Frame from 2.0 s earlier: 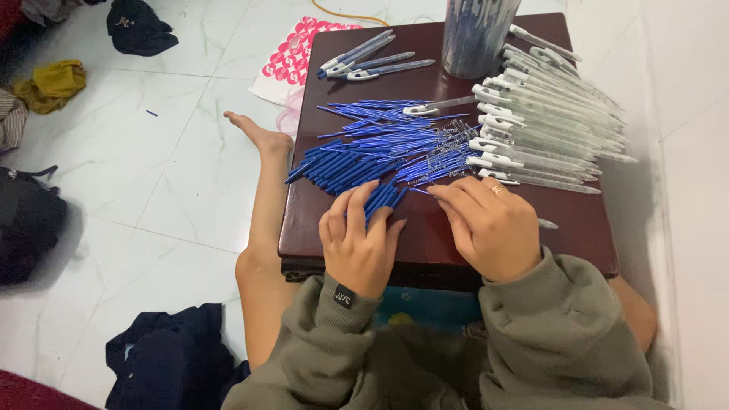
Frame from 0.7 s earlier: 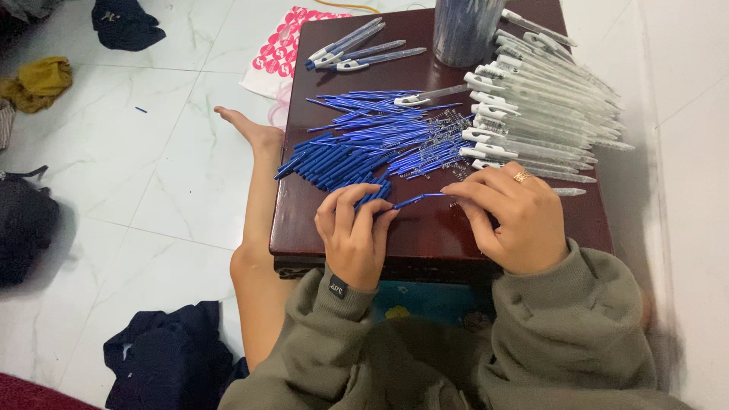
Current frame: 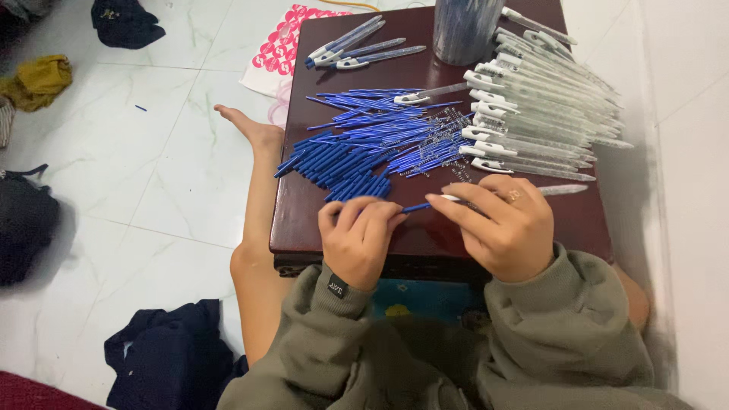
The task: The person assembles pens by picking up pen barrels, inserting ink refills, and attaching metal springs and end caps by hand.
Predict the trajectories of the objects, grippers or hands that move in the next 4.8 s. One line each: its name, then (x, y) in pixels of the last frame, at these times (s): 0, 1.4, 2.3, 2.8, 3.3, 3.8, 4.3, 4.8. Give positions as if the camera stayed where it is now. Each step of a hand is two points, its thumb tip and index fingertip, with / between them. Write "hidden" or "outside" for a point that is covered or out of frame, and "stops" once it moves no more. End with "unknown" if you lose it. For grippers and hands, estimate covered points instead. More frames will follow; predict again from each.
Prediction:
clear pen barrel with white clip: (515, 194) (463, 213) (469, 218) (346, 8) (356, 39) (364, 36) stops
dark blue pen end plunger: (413, 208) (408, 224) (411, 230) hidden hidden hidden hidden hidden
left hand: (405, 211)/(399, 208) (409, 222)/(402, 216) (422, 228)/(412, 223) (307, 26)/(298, 36) (325, 60)/(317, 55) (410, 176)/(404, 158) (413, 179)/(409, 168) (424, 170)/(419, 166)
right hand: (462, 204)/(434, 201) (451, 219)/(444, 200) (455, 220)/(452, 206) (480, 175)/(484, 154) (496, 167)/(500, 147) (498, 174)/(509, 155) (491, 168)/(496, 161) (477, 176)/(479, 165)

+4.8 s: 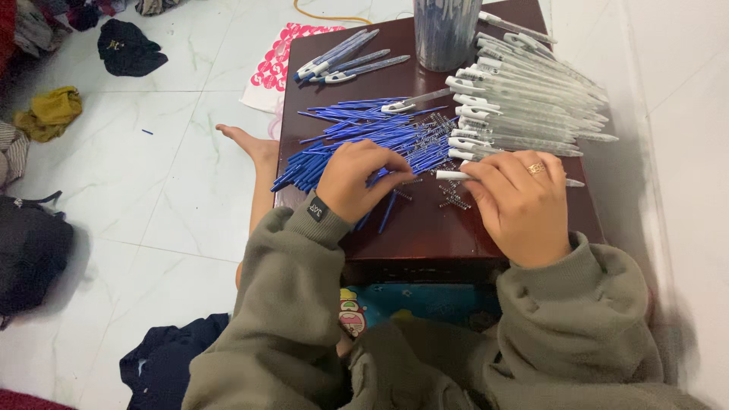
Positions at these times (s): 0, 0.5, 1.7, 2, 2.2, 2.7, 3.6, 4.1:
clear pen barrel with white clip: (509, 179) (489, 188) (506, 169) (508, 174) (509, 176) (507, 180) (502, 185) (513, 194)
thin blue ink refill: hidden hidden hidden hidden hidden (367, 94) (424, 177) (424, 182)
left hand: (413, 175)/(409, 171) (427, 187)/(428, 179) (455, 116)/(457, 97) (353, 85)/(353, 82) (364, 94)/(356, 92) (335, 84)/(345, 87) (392, 168)/(391, 177) (399, 170)/(396, 182)
right hand: (465, 178)/(466, 167) (460, 188)/(459, 181) (500, 177)/(499, 148) (499, 180)/(486, 155) (490, 183)/(480, 160) (480, 182)/(472, 162) (477, 181)/(456, 167) (470, 187)/(445, 177)

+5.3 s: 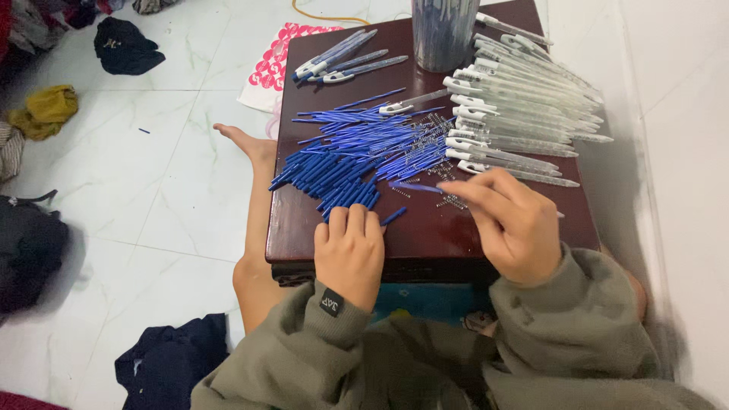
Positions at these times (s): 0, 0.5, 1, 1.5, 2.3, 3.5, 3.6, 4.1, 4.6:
clear pen barrel with white clip: (507, 203) (527, 206) (529, 206) (529, 221) (510, 247) (337, 51) (339, 52) (320, 60) (320, 60)
thin blue ink refill: (417, 187) (429, 208) (430, 210) (438, 234) hidden hidden hidden hidden hidden
dark blue pen end plunger: (393, 216) (390, 218) (391, 219) (413, 240) hidden hidden hidden hidden hidden
clear pen barrel with white clip: (518, 174) (518, 174) (518, 174) (518, 174) (518, 174) (516, 178) (516, 179) (512, 185) (504, 158)
left hand: (380, 218)/(369, 225) (382, 219)/(371, 224) (383, 220)/(369, 226) (403, 247)/(396, 236) (440, 260)/(445, 237) (314, 70)/(315, 68) (322, 74)/(321, 63) (401, 208)/(401, 187) (395, 181)/(398, 193)
right hand: (470, 195)/(442, 189) (487, 207)/(459, 204) (487, 208)/(461, 206) (491, 239)/(453, 230) (471, 264)/(443, 263) (493, 176)/(503, 175) (484, 185)/(502, 175) (483, 187)/(498, 183) (482, 160)/(473, 150)

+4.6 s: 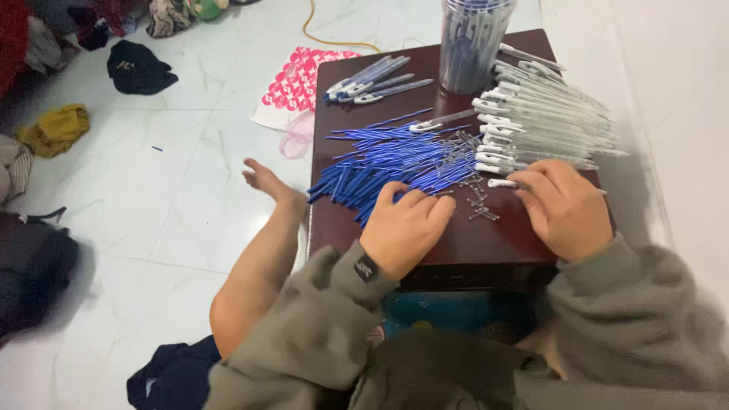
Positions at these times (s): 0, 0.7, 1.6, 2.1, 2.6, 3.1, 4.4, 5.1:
clear pen barrel with white clip: (544, 187) (460, 143) (467, 184) (474, 196) (498, 186) (488, 195) (509, 167) (497, 177)
small metal spring: hidden (425, 135) (440, 184) hidden hidden hidden hidden hidden
left hand: (434, 202)/(438, 215) (421, 148)/(434, 136) (432, 184)/(440, 176) (435, 208)/(440, 202) (447, 188)/(455, 180) (461, 199)/(455, 184) (377, 170)/(369, 170) (383, 175)/(375, 173)
right hand: (521, 187)/(513, 177) (461, 147)/(446, 141) (461, 179)/(451, 175) (453, 186)/(443, 181) (471, 182)/(464, 169) (463, 195)/(458, 186) (488, 162)/(477, 148) (478, 173)/(465, 160)

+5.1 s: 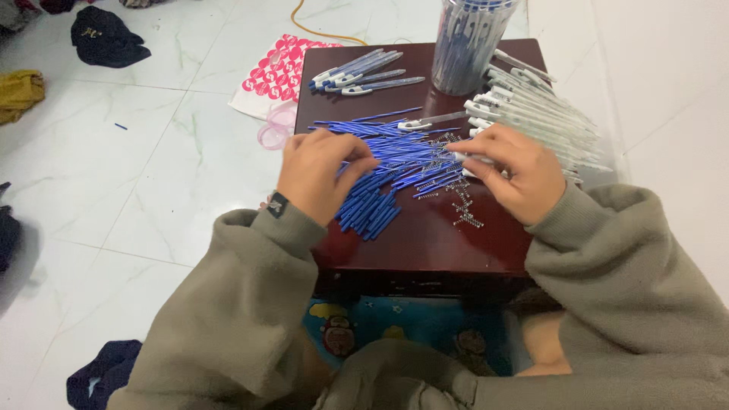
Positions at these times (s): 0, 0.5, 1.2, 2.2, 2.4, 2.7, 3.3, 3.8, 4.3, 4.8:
clear pen barrel with white clip: (484, 162) (493, 171) (490, 169) (516, 177) (522, 182) (519, 186) (524, 203) (515, 215) (541, 227) (366, 25)
dark blue pen end plunger: hidden hidden hidden (401, 186) (397, 203) (406, 208) (426, 220) (415, 232) hidden hidden
left hand: (375, 163)/(367, 161) (306, 150)/(297, 138) (321, 173)/(315, 171) (393, 188)/(390, 183) (391, 203)/(388, 202) (397, 208)/(400, 205) (415, 224)/(421, 213) (414, 243)/(405, 229) (423, 223)/(413, 234) (318, 54)/(313, 62)
right hand: (466, 160)/(453, 148) (474, 172)/(438, 167) (474, 176)/(440, 170) (500, 177)/(447, 179) (489, 186)/(445, 191) (500, 190)/(447, 197) (473, 216)/(434, 210) (457, 227)/(425, 217) (471, 241)/(430, 223) (501, 192)/(512, 166)

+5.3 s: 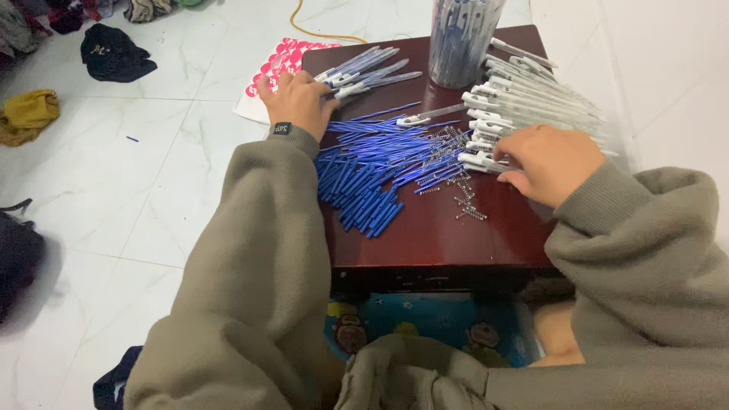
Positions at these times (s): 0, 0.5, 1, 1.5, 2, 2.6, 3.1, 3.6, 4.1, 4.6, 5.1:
clear pen barrel with white clip: (370, 82) (389, 103) stops
clear pen barrel with white clip: (513, 169) (515, 152) (506, 153) (491, 163) (501, 183) (494, 185) (484, 187) (483, 176) (477, 178) stops
dark blue pen end plunger: hidden hidden hidden hidden hidden hidden hidden hidden (361, 177) (436, 171) (432, 156)
left hand: (336, 100)/(329, 95) (430, 208)/(426, 190) (430, 194)/(422, 181) (451, 174)/(460, 145) (443, 188)/(468, 170) (440, 189)/(458, 172) (427, 184)/(411, 163) (348, 197)/(348, 181) (343, 171)/(351, 162) (422, 189)/(428, 169) (389, 181)/(424, 157)
right hand: (503, 176)/(502, 162) (507, 152)/(502, 142) (478, 159)/(485, 145) (471, 163)/(463, 148) (485, 185)/(471, 170) (484, 186)/(472, 172) (490, 189)/(447, 167) (486, 185)/(458, 157) (482, 187)/(449, 158) (478, 180)/(449, 160) (471, 177)/(444, 160)

